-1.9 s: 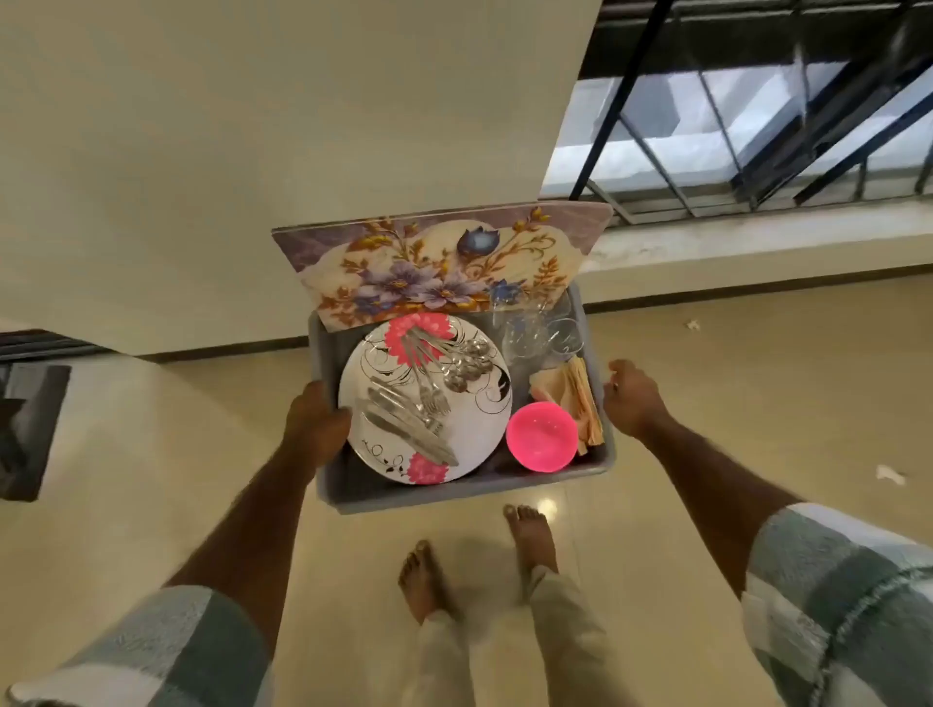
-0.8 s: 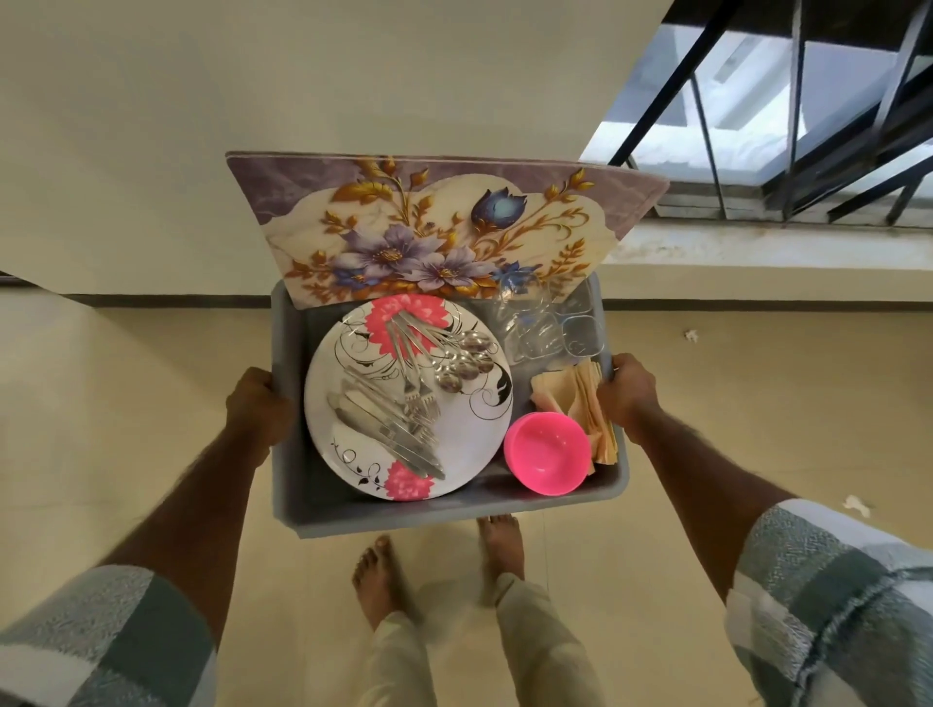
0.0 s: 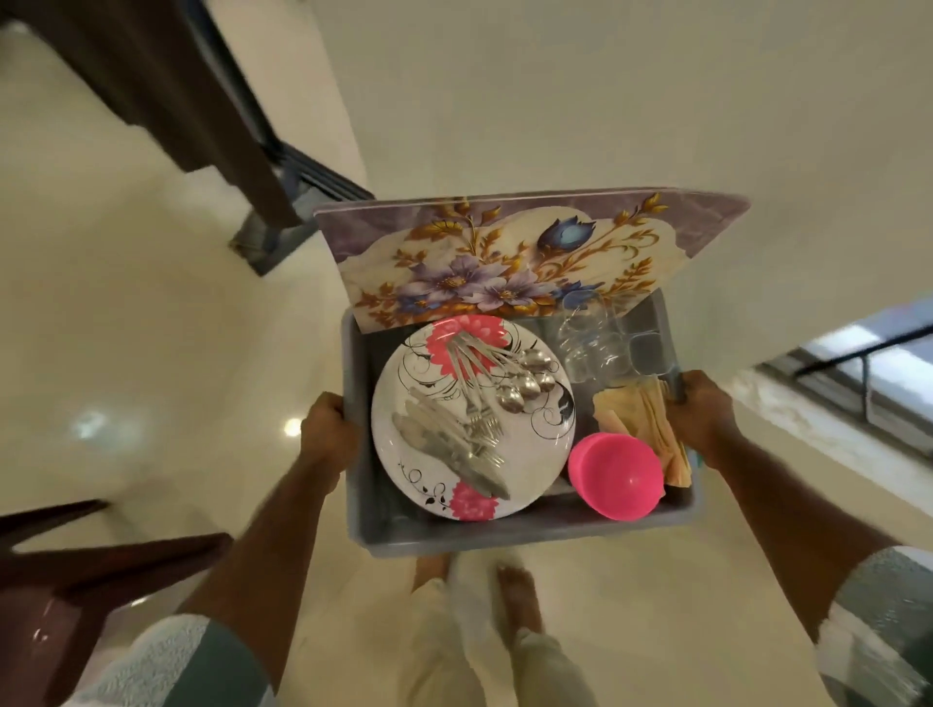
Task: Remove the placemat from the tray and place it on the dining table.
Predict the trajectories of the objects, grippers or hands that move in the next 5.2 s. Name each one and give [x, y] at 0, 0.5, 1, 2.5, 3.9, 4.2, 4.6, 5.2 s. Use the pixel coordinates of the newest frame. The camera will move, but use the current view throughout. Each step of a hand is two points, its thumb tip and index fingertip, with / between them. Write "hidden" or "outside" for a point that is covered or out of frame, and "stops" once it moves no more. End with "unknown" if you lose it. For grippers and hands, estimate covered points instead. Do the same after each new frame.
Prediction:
grey plastic tray with tableware: [519, 423] [301, 475] outside outside outside outside outside outside
purple floral placemat: [518, 259] [94, 356] outside outside outside outside outside outside
left hand: [346, 425]/[352, 412] [52, 696]/[49, 685] outside outside outside outside outside outside
right hand: [669, 404]/[674, 397] [385, 353]/[389, 340] outside outside outside outside outside outside

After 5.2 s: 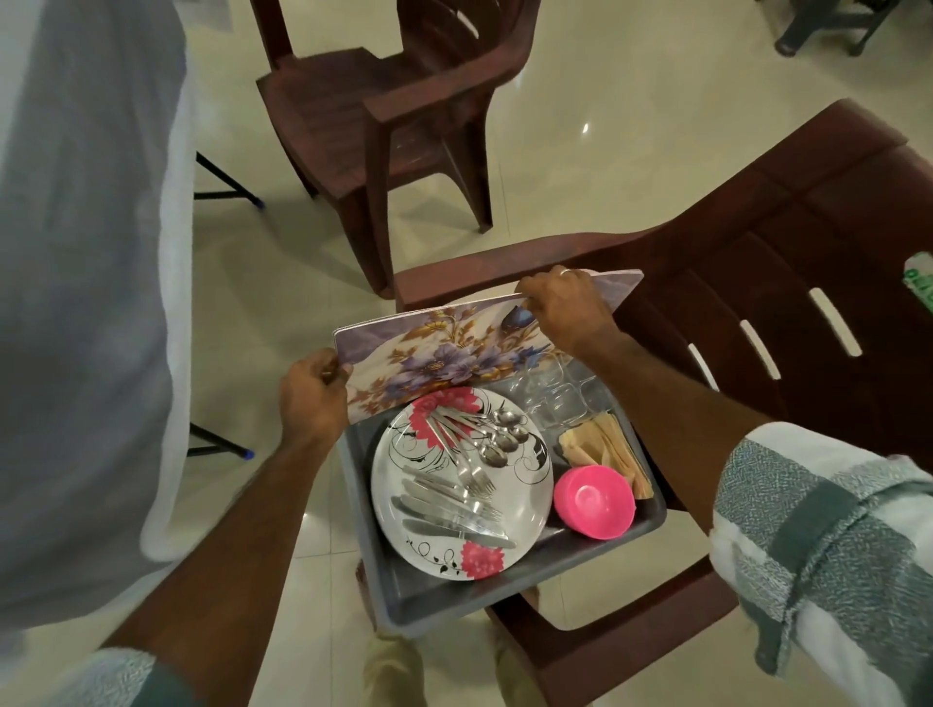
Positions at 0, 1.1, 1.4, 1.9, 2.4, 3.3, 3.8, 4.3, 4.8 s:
purple floral placemat: [469, 347] outside outside outside outside outside outside outside outside
left hand: [345, 370]/[348, 367] outside outside outside outside outside outside outside outside
right hand: [531, 299]/[524, 289] outside outside outside outside outside outside outside outside

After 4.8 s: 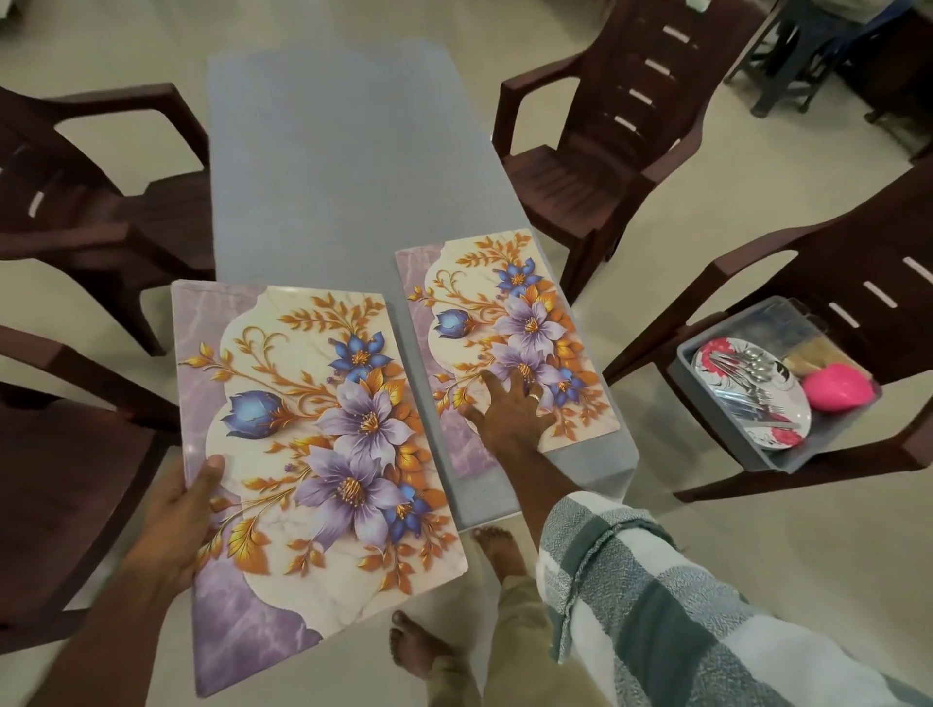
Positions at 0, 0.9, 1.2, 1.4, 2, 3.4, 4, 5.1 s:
purple floral placemat: [309, 466] [328, 444] [323, 429] [345, 397] [442, 338] [364, 414] [353, 387] [359, 360]
purple floral placemat: hidden hidden hidden hidden [185, 370] [23, 332] [57, 341] [61, 349]
left hand: [221, 451]/[236, 451] [216, 450]/[231, 439] [174, 441]/[199, 432] [167, 411]/[191, 408] [106, 332]/[128, 341] outside outside/[2, 314] outside/[12, 317]
right hand: [463, 406]/[486, 374] [425, 397]/[422, 406] [384, 394]/[400, 396] [401, 367]/[405, 389] [421, 376]/[444, 360] [252, 469]/[285, 440] [248, 457]/[292, 419] [262, 426]/[299, 392]

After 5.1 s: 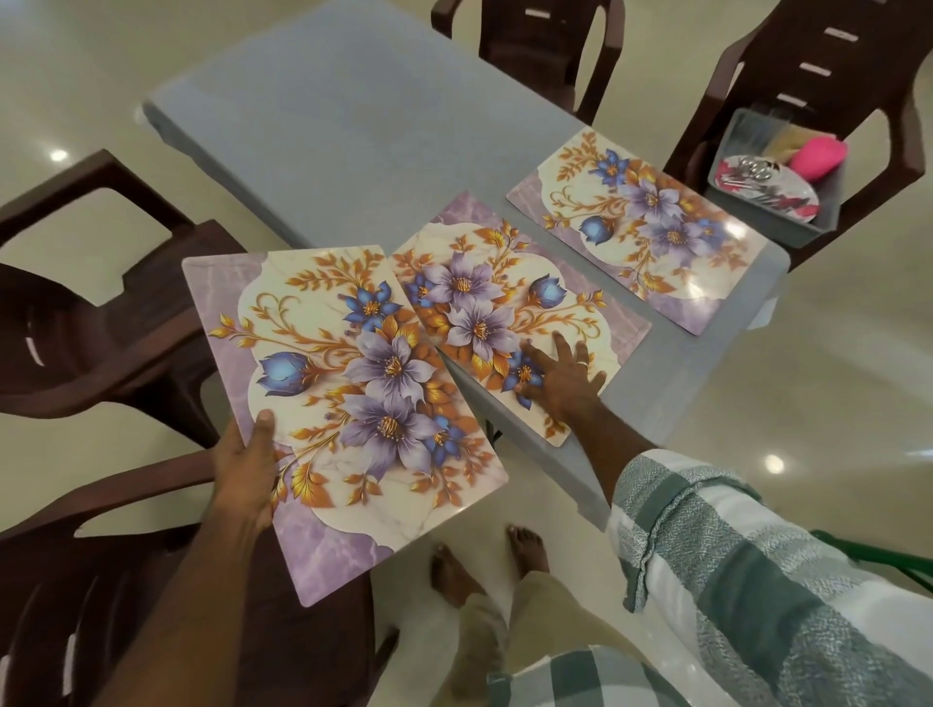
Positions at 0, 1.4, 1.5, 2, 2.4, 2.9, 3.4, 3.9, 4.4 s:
purple floral placemat: [507, 311] [473, 284] stops
purple floral placemat: [344, 405] [262, 552] [231, 587] outside outside outside outside outside outside
left hand: [271, 410]/[277, 403] [155, 668]/[196, 648] outside/[160, 692] outside outside outside outside outside outside
right hand: [519, 386]/[525, 345] [344, 447]/[334, 443] [324, 474]/[309, 470] outside/[112, 683] outside outside outside outside outside

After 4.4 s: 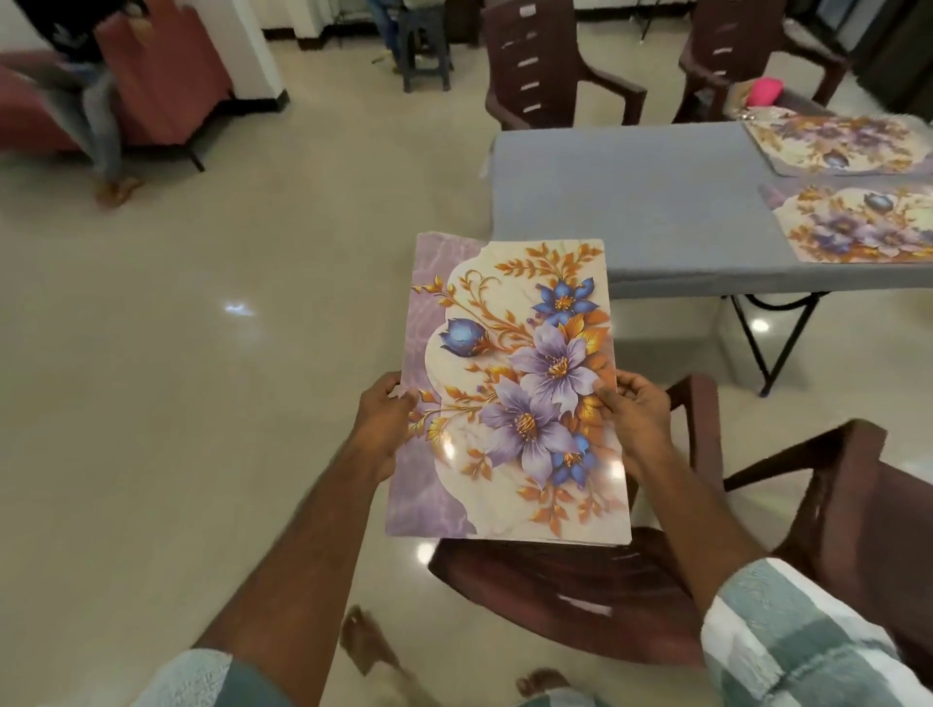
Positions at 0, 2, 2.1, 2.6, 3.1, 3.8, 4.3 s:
purple floral placemat: [510, 386] [583, 213] [585, 213] [588, 220] [576, 224] [566, 208] [566, 208]
purple floral placemat: hidden [549, 116] [557, 116] [567, 126] [562, 129] [575, 104] [609, 99]
left hand: [413, 395]/[425, 387] [529, 90]/[532, 88] [543, 85]/[545, 83] [561, 93]/[565, 99] [560, 96]/[566, 103] [565, 82]/[573, 83] [565, 87]/[573, 94]
right hand: [592, 385]/[597, 381] [541, 215]/[569, 228] [545, 211]/[572, 226] [546, 218]/[573, 234] [533, 222]/[554, 243] [558, 136]/[568, 142] [565, 118]/[579, 124]

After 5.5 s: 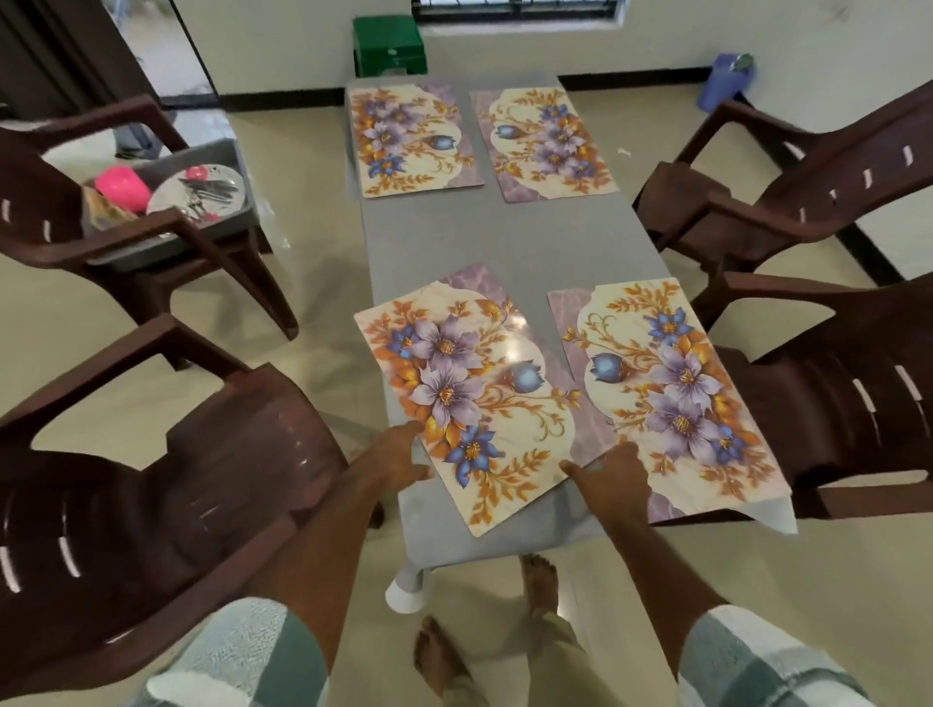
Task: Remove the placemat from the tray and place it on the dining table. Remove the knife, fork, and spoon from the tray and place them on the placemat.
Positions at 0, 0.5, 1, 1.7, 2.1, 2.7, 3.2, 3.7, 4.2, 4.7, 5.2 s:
purple floral placemat: [484, 391] [466, 373] [472, 372] [466, 372] [462, 370] [459, 371] [461, 372] [458, 358] [458, 358] [458, 358] hidden
left hand: [434, 472]/[424, 428] [410, 480]/[406, 428] [420, 478]/[411, 424] [418, 494]/[409, 432] [417, 492]/[404, 427] [465, 465]/[462, 405] [440, 482]/[444, 433] [388, 445]/[348, 397] outside outside outside
right hand: [552, 465]/[604, 455] [463, 473]/[477, 416] [492, 458]/[511, 406] [490, 455]/[505, 402] [491, 457]/[505, 402] [592, 432]/[596, 401] [528, 435]/[527, 399] [462, 401]/[454, 367] [37, 549]/[44, 459] outside outside

